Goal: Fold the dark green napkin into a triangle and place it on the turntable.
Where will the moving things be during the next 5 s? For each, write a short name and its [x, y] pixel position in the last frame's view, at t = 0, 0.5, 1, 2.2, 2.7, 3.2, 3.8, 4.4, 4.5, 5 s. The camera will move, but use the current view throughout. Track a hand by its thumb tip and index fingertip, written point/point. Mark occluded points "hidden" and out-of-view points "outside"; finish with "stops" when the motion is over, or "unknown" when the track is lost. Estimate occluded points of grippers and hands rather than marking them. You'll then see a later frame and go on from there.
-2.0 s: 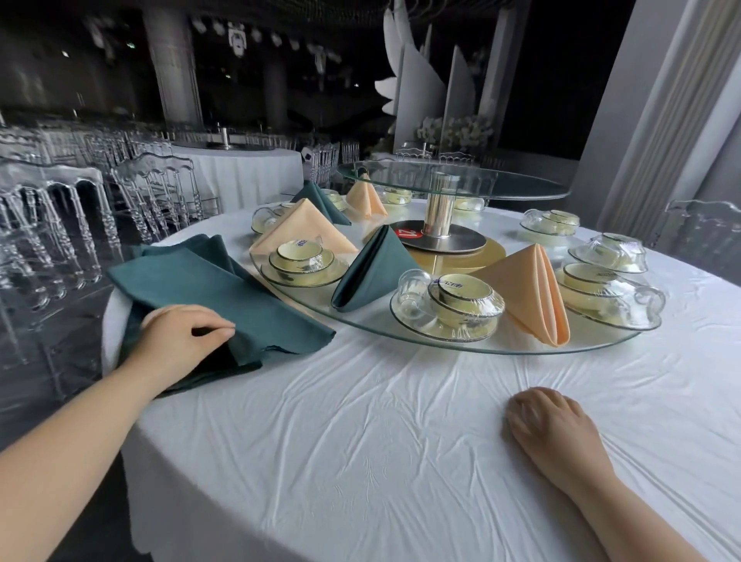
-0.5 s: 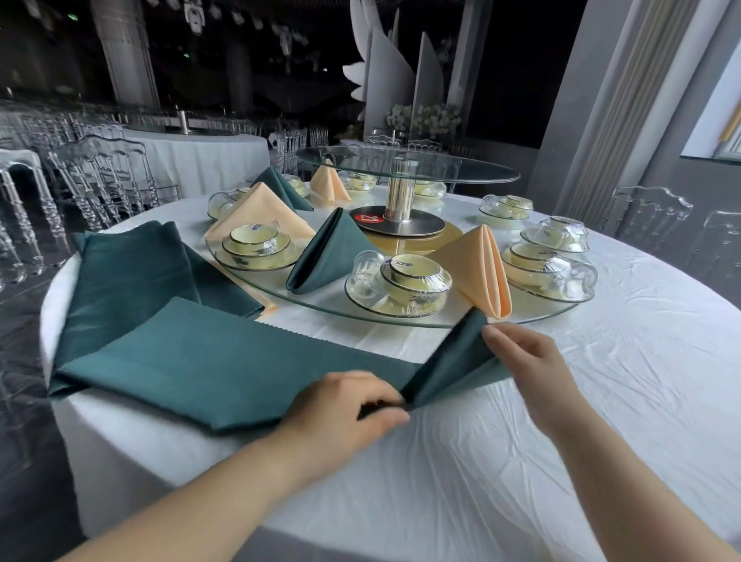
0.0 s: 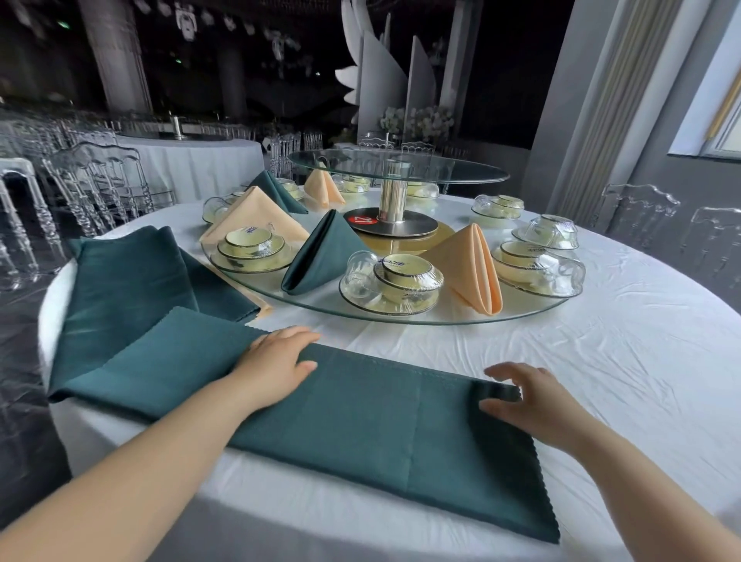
dark green cloth napkin: [330, 411] [331, 414] [356, 453] hidden [430, 385] [431, 342] [413, 360] [397, 398] [391, 398] [401, 396]
left hand: [319, 351]/[326, 321] [327, 366]/[303, 379] [432, 413]/[428, 297] unknown
right hand: [475, 395]/[478, 364] [507, 379]/[497, 375] [498, 311]/[493, 322] unknown

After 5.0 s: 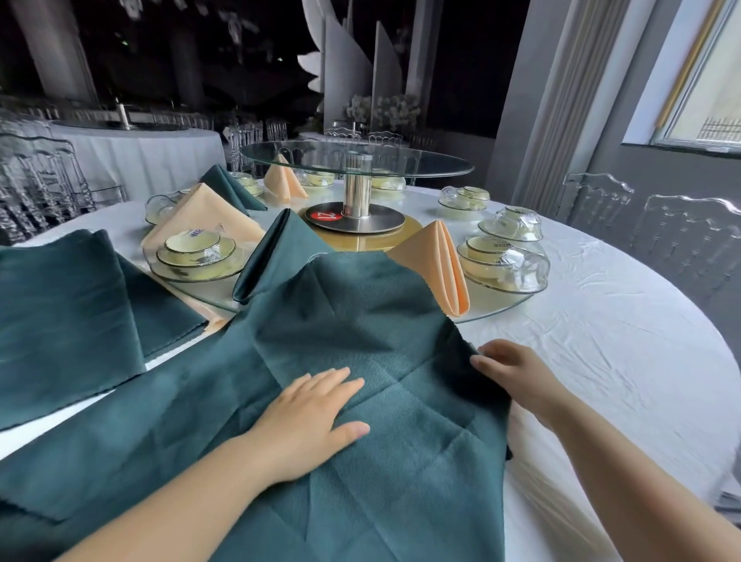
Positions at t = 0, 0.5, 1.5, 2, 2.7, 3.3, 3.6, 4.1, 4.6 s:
dark green cloth napkin: [365, 411] [356, 414] [358, 435] [299, 426] [292, 424] [310, 412] [315, 410] [313, 421] [320, 422]
left hand: [383, 416]/[369, 365] [354, 432]/[361, 364] [360, 405]/[359, 361] [190, 412]/[183, 358] [174, 360]/[171, 326] [268, 402]/[269, 357] [274, 400]/[275, 356] outside/[394, 437] [402, 521]/[394, 442]
right hand: [467, 357]/[470, 363] [480, 423]/[502, 430] [513, 385]/[501, 359] [340, 400]/[352, 335] [363, 351]/[389, 308] [400, 243]/[398, 233] [408, 249]/[417, 221] [580, 419]/[585, 417] [587, 544]/[566, 521]

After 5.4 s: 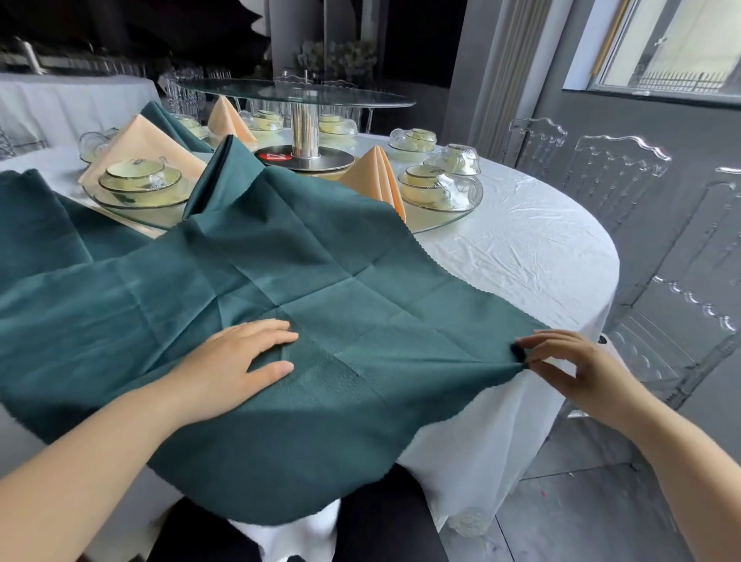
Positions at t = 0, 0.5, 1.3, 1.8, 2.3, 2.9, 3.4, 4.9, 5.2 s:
dark green cloth napkin: [295, 313] [281, 329] [262, 342] [294, 313] [286, 311] [276, 294] [296, 282] [301, 332] [316, 340]
left hand: [307, 363]/[312, 325] [253, 360]/[266, 356] [173, 506]/[164, 531] [234, 214]/[250, 231] [245, 271]/[240, 244] [230, 244]/[213, 244] [295, 257]/[300, 230] [331, 340]/[334, 383] [310, 317]/[325, 286]
right hand: [524, 353]/[506, 360] [330, 353]/[320, 317] [328, 358]/[318, 326] [405, 297]/[384, 321] [376, 297]/[384, 250] [339, 196]/[352, 219] [342, 193]/[351, 210] [538, 307]/[547, 320] [454, 308]/[451, 301]

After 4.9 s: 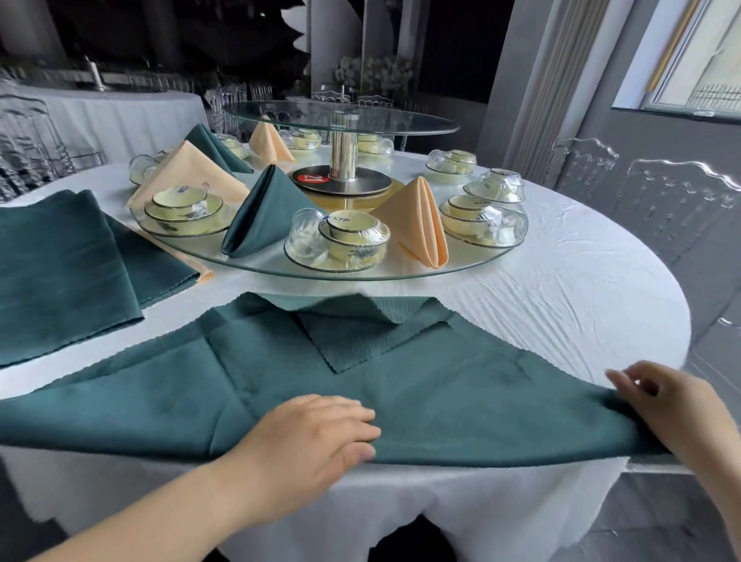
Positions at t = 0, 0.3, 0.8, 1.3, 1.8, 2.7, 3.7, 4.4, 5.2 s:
dark green cloth napkin: [336, 382] [351, 391] [339, 382] [336, 330] [337, 331] [353, 369] [326, 363] [353, 407] [340, 394]
left hand: [375, 416]/[372, 453] [347, 371]/[363, 334] [358, 323]/[350, 320] [352, 193]/[332, 206] [328, 212]/[322, 192] [351, 333]/[344, 316] [337, 437]/[371, 372] [360, 355]/[374, 322] [354, 277]/[366, 267]
right hand: [604, 373]/[618, 394] [506, 369]/[502, 360] [356, 331]/[354, 292] [379, 237]/[397, 248] [370, 234]/[395, 241] [391, 373]/[375, 397] [641, 410]/[600, 400] [566, 305]/[556, 307] [392, 268]/[399, 273]

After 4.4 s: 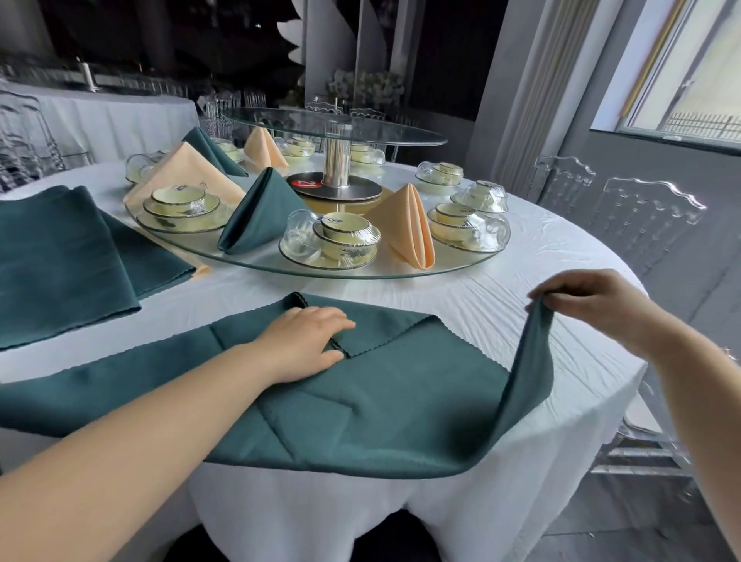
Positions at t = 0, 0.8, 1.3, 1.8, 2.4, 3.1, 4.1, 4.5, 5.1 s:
dark green cloth napkin: [342, 394] [330, 384] [294, 360] [303, 354] [309, 359] [291, 374] [266, 386] [281, 415] [356, 384]
left hand: [349, 345]/[363, 316] [346, 272]/[357, 264] [380, 381]/[386, 339] [375, 380]/[382, 339] [411, 427]/[396, 434] [162, 457]/[213, 402] outside [101, 343]/[105, 340] [343, 292]/[326, 299]
right hand: [539, 301]/[529, 301] [382, 266]/[387, 272] [369, 268]/[381, 267] [393, 363]/[387, 350] [449, 340]/[450, 324] [342, 481]/[333, 424] [346, 456]/[329, 458] [377, 360]/[375, 367] [373, 340]/[369, 319]

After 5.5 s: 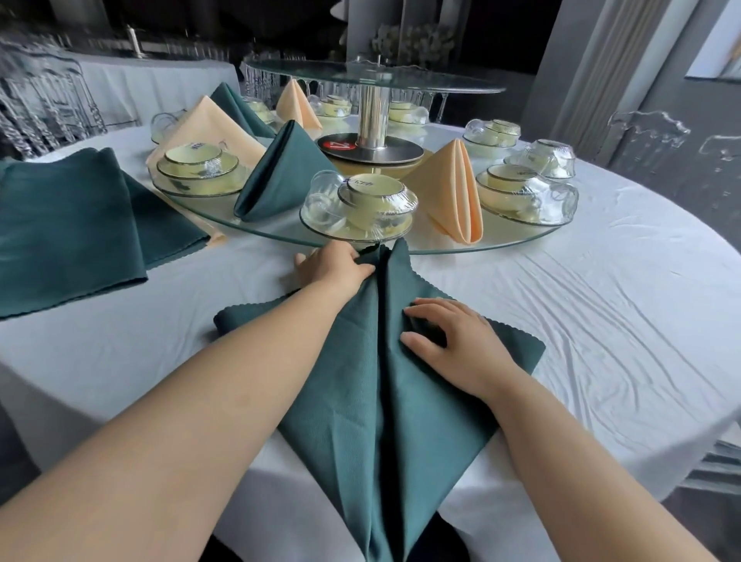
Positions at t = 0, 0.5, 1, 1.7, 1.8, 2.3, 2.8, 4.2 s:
left hand: [371, 258]/[355, 258] [375, 311]/[355, 322] [372, 358]/[360, 368] [399, 436]/[399, 399] [387, 426]/[384, 424] [398, 434]/[388, 439] [406, 465]/[368, 333] [375, 480]/[419, 431]
right hand: [392, 329]/[395, 303] [377, 328]/[407, 346] [379, 320]/[391, 329] [368, 320]/[380, 323] [374, 318]/[380, 321] [445, 335]/[443, 310] [360, 388]/[351, 341] [427, 470]/[419, 440]

